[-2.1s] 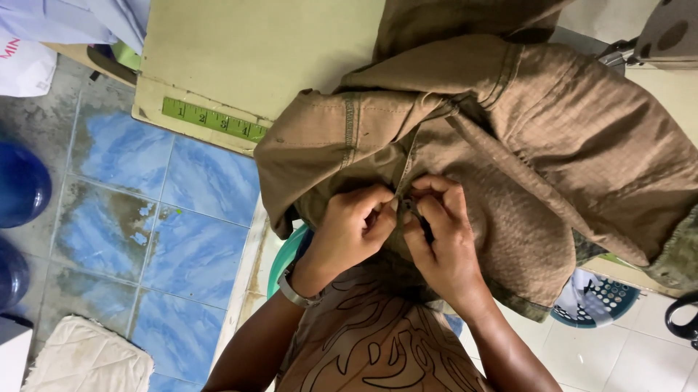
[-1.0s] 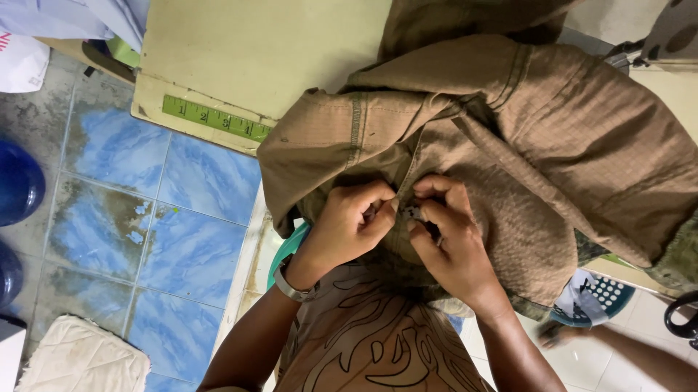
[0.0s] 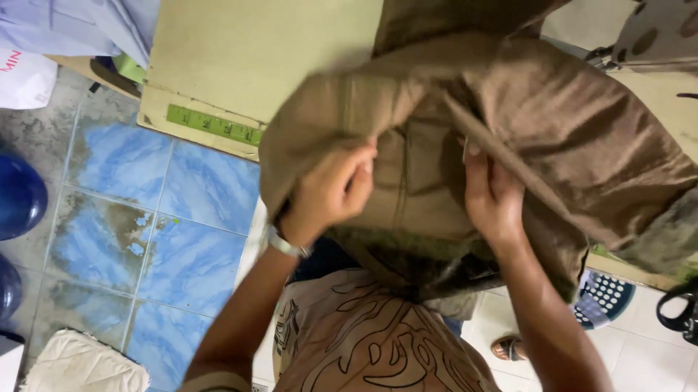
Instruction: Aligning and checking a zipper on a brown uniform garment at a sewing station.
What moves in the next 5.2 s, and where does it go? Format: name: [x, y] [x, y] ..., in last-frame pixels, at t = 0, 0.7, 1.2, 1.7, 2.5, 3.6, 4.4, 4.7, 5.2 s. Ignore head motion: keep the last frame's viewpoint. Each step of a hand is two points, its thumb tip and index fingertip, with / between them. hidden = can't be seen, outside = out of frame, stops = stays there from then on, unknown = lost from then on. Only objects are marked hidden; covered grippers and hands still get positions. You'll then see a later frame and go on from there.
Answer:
brown uniform trousers with camouflage trim: [464, 147] [462, 133] [467, 142] [467, 140] [468, 142] [465, 147] [462, 144] stops
razor blade: hidden hidden [428, 166] [417, 171] [413, 178] [413, 189] [413, 191] stops
left hand: [365, 163]/[375, 151] [423, 167]/[399, 162] [403, 163]/[395, 169] [404, 160]/[398, 175] [401, 163]/[395, 175] [396, 187]/[402, 193] [394, 189]/[397, 195] [392, 189]/[393, 196] [392, 188]/[392, 200]
right hand: [472, 151]/[467, 153] [470, 133]/[472, 132] [432, 166]/[434, 188] [419, 177]/[426, 190] [414, 183]/[427, 196] [419, 190]/[420, 195] [415, 191]/[426, 210] [411, 196]/[425, 211] [412, 193]/[431, 216]

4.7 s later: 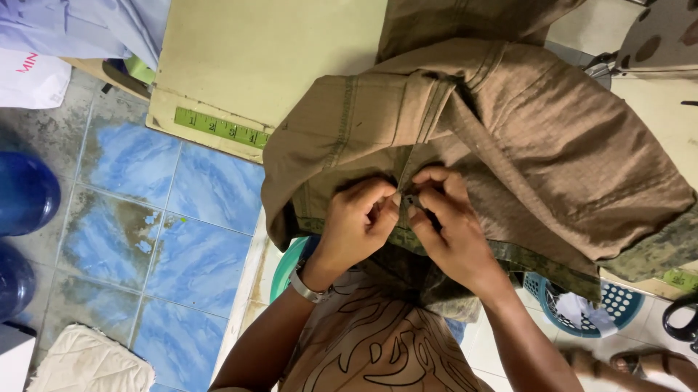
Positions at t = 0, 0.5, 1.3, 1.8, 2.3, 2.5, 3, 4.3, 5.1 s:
brown uniform trousers with camouflage trim: [461, 152] [463, 152] [462, 155] [463, 157] [462, 157] [460, 157] [460, 157] [466, 157] [478, 192]
razor blade: [411, 200] [411, 201] [429, 200] [418, 215] [407, 214] [405, 214] [407, 214] [419, 221] [502, 254]
left hand: [394, 196]/[395, 203] [394, 195]/[393, 207] [414, 211]/[393, 214] [398, 214]/[394, 217] [392, 208]/[391, 222] [393, 208]/[391, 223] [391, 210]/[388, 220] [379, 226]/[384, 232] [318, 214]/[298, 183]
right hand: [412, 204]/[426, 219] [414, 201]/[432, 224] [425, 201]/[432, 218] [421, 216]/[430, 240] [412, 215]/[418, 231] [410, 217]/[416, 235] [409, 216]/[421, 238] [416, 223]/[430, 236] [485, 252]/[481, 271]

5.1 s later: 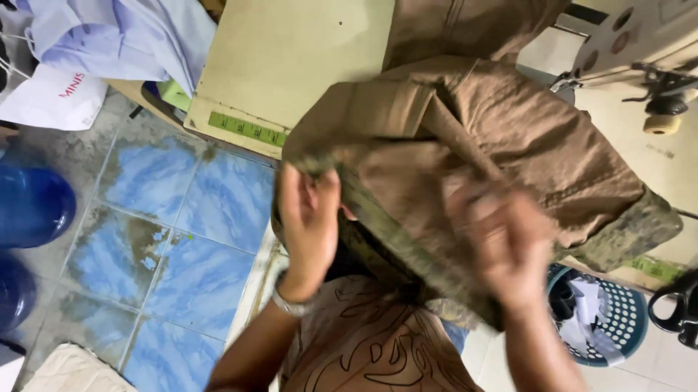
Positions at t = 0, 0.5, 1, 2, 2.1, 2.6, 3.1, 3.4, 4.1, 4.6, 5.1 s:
brown uniform trousers with camouflage trim: [464, 163] [485, 162] [441, 149] [425, 143] [425, 144] [429, 144] [432, 142] [434, 140] [433, 139] [439, 135] [440, 143]
razor blade: [483, 207] [389, 155] [353, 133] [334, 137] [332, 139] [341, 148] [342, 163] [345, 167] [333, 151] [339, 150] [351, 120]
left hand: [331, 184]/[315, 158] [342, 132]/[321, 122] [333, 162]/[329, 125] [338, 181]/[308, 111] [338, 182]/[312, 112] [346, 188]/[320, 115] [344, 193]/[324, 114] [340, 193]/[318, 107] [327, 181]/[320, 133] [331, 179]/[323, 123] [304, 169]/[301, 156]
right hand: [469, 204]/[468, 224] [389, 158]/[374, 162] [357, 140]/[353, 151] [332, 139]/[336, 159] [332, 142]/[336, 162] [341, 151]/[348, 172] [346, 172]/[369, 189] [347, 177]/[381, 192] [331, 158]/[357, 177] [340, 159]/[365, 179] [353, 121]/[347, 132]

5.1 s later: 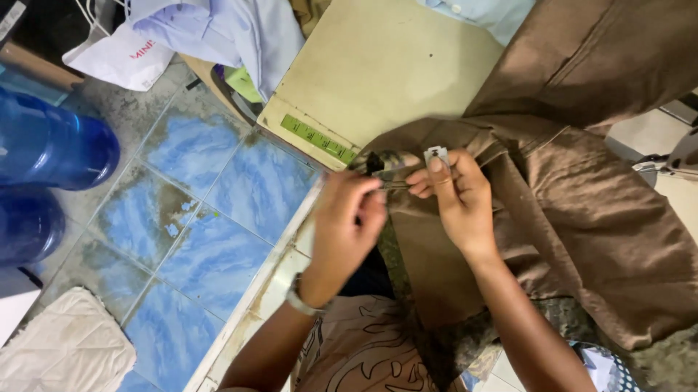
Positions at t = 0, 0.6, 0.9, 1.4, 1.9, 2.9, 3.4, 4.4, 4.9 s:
brown uniform trousers with camouflage trim: [529, 205] [524, 204] [521, 206] [508, 200] [508, 198] [506, 197] [505, 202] stops
razor blade: [436, 158] [431, 183] [417, 174] [390, 186] [385, 187] [387, 186] [406, 176] [380, 202] [377, 202]
left hand: [377, 195]/[378, 183] [387, 174]/[376, 178] [381, 181]/[380, 178] [372, 190]/[367, 186] [370, 191]/[364, 193] [364, 191]/[359, 194] [395, 200]/[368, 202] [361, 203]/[357, 214] [353, 200]/[346, 222]
right hand: [438, 160]/[428, 168] [426, 186]/[422, 189] [419, 178]/[413, 182] [394, 189]/[398, 191] [390, 186]/[393, 193] [391, 190]/[396, 195] [407, 183]/[406, 190] [381, 203]/[387, 205] [381, 209]/[386, 212]

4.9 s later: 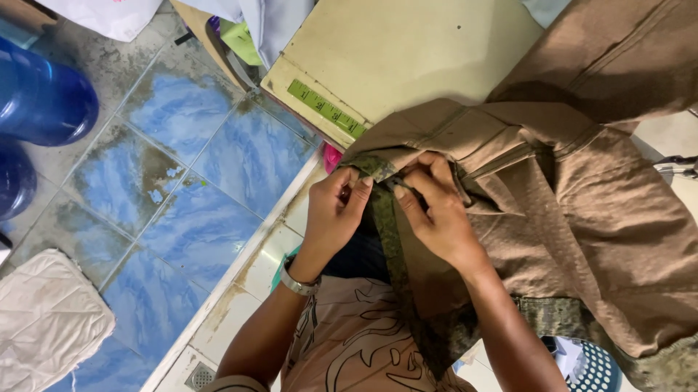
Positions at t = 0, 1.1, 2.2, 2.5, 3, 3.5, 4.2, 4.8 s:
brown uniform trousers with camouflage trim: [532, 198] [564, 222] [594, 236] [591, 236] [580, 234] [595, 246] [521, 229] [453, 258]
razor blade: [395, 183] [437, 184] [451, 217] [450, 226] [428, 215] [457, 237] outside outside
left hand: [369, 178]/[359, 201] [420, 220]/[440, 185] [449, 252]/[481, 182] [448, 267]/[477, 192] [438, 260]/[453, 178] [428, 249]/[447, 163] [366, 203]/[372, 136] [135, 305]/[138, 275]
right hand: [398, 191]/[403, 194] [451, 192]/[441, 212] [461, 238]/[464, 260] [463, 254]/[466, 275] [467, 250]/[469, 255] [509, 285]/[520, 296] outside [640, 72]/[696, 67]

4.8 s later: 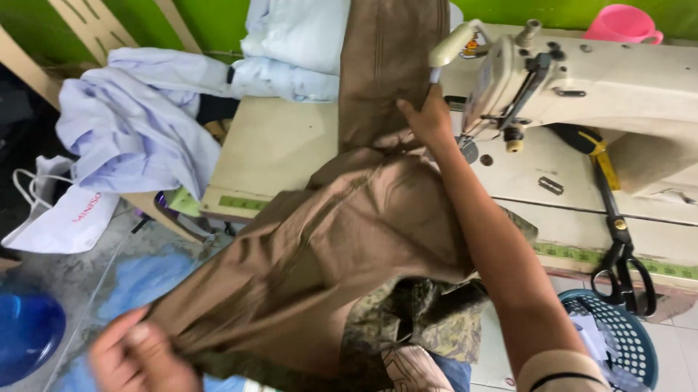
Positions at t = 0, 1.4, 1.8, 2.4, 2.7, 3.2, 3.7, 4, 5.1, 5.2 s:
brown uniform trousers with camouflage trim: [354, 234] [400, 193] [378, 237] [417, 292] [427, 282] [425, 258] [429, 269] [435, 253] stops
right hand: [401, 102]/[427, 89] [419, 123]/[428, 101] [387, 252]/[389, 231] [410, 353]/[410, 350] [499, 232]/[497, 225] [478, 220]/[482, 219] [474, 222]/[477, 217] [479, 211]/[492, 191] [466, 212]/[461, 220] [468, 216]/[462, 223]

